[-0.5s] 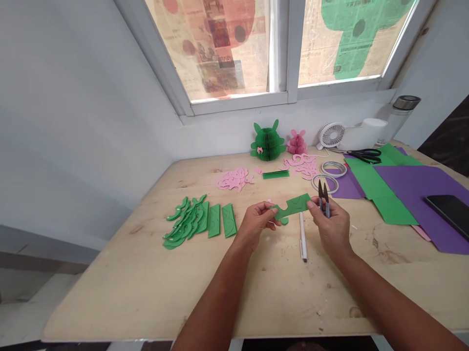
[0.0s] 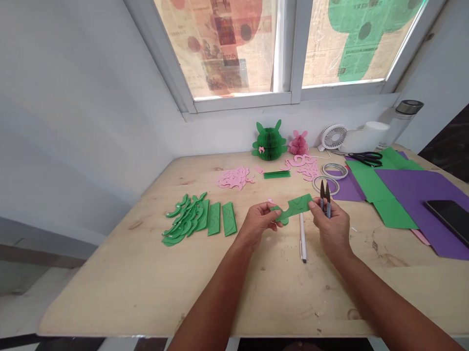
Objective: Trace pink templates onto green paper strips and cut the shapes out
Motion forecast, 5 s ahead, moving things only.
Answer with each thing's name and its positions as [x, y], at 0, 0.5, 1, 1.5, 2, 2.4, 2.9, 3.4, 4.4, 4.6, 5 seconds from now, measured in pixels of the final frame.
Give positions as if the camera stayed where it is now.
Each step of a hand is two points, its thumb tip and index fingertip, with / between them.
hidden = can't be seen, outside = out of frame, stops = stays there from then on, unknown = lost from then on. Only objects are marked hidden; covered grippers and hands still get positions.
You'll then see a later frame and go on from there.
green paper strip with a cut-out notch: [292, 209] [292, 207] [291, 206] [285, 203] [281, 205] [279, 205] [279, 205] [273, 204] [272, 205] [271, 206] [269, 209]
thread snips with blue-grey handle: [325, 197] [326, 197] [324, 197] [316, 200] [313, 203] [309, 205] [310, 205] [301, 205] [297, 211] [295, 214] [292, 217]
left hand: [286, 212]/[280, 214] [290, 215]/[285, 215] [290, 214]/[285, 217] [282, 206]/[280, 207] [291, 211]/[290, 213] [288, 210]/[287, 212] [288, 210]/[288, 213] [283, 209]/[282, 209] [279, 213]/[280, 213] [278, 214]/[280, 216] [275, 218]/[276, 219]
right hand: [310, 202]/[312, 204] [310, 200]/[313, 203] [309, 201]/[311, 204] [302, 206]/[305, 209] [299, 209]/[302, 211] [296, 211]/[299, 214] [296, 210]/[299, 213] [301, 202]/[294, 215] [297, 209]/[294, 226] [295, 210]/[292, 227] [291, 213]/[290, 230]

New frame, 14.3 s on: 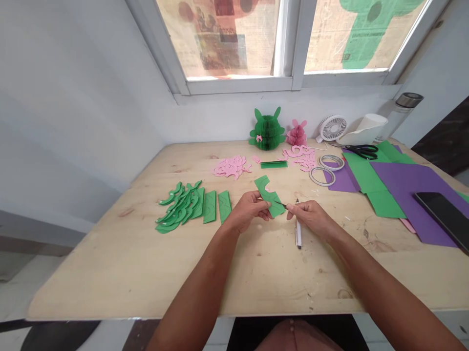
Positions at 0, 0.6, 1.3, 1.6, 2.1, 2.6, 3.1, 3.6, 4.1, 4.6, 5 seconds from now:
green paper strip with a cut-out notch: [268, 197] [268, 197] [268, 197] [268, 197] [268, 197] [269, 196] [269, 196] [268, 197] [268, 196] [273, 202] [278, 206]
thread snips with blue-grey handle: [287, 208] [287, 208] [288, 208] [287, 208] [288, 207] [287, 207] [287, 207] [288, 207] [291, 204] [293, 200] [297, 198]
left hand: [274, 206]/[274, 204] [274, 206]/[274, 203] [274, 205]/[273, 203] [274, 205]/[273, 202] [274, 205]/[273, 203] [274, 205]/[274, 203] [275, 205]/[274, 203] [275, 205]/[274, 203] [273, 205]/[274, 202] [276, 213]/[279, 210] [281, 217]/[284, 212]
right hand: [286, 206]/[289, 221] [286, 206]/[288, 221] [286, 206]/[287, 221] [287, 205]/[287, 221] [286, 206]/[288, 222] [286, 206]/[288, 221] [286, 205]/[287, 221] [286, 205]/[288, 221] [290, 201]/[289, 219] [291, 200]/[289, 212] [286, 206]/[289, 212]

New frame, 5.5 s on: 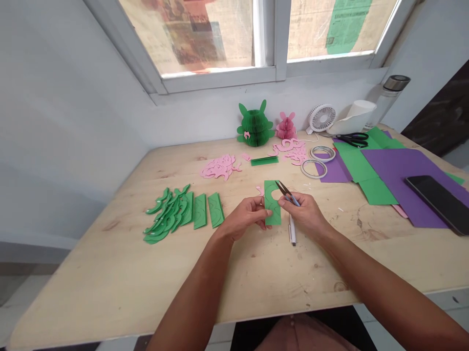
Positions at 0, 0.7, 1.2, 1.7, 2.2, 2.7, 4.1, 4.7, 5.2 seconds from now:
green paper strip with a cut-out notch: [271, 203] [274, 194] [262, 188] [255, 184] [258, 186] stops
thread snips with blue-grey handle: [289, 194] [289, 193] [284, 193] [275, 202] stops
left hand: [277, 215]/[279, 210] [278, 206]/[272, 206] [266, 197]/[264, 198] [260, 194]/[260, 194] [263, 197]/[263, 197] [264, 200]/[265, 198] stops
right hand: [278, 200]/[280, 207] [279, 198]/[282, 205] [286, 192]/[279, 206] [275, 201]/[272, 213] [275, 202]/[272, 216] stops

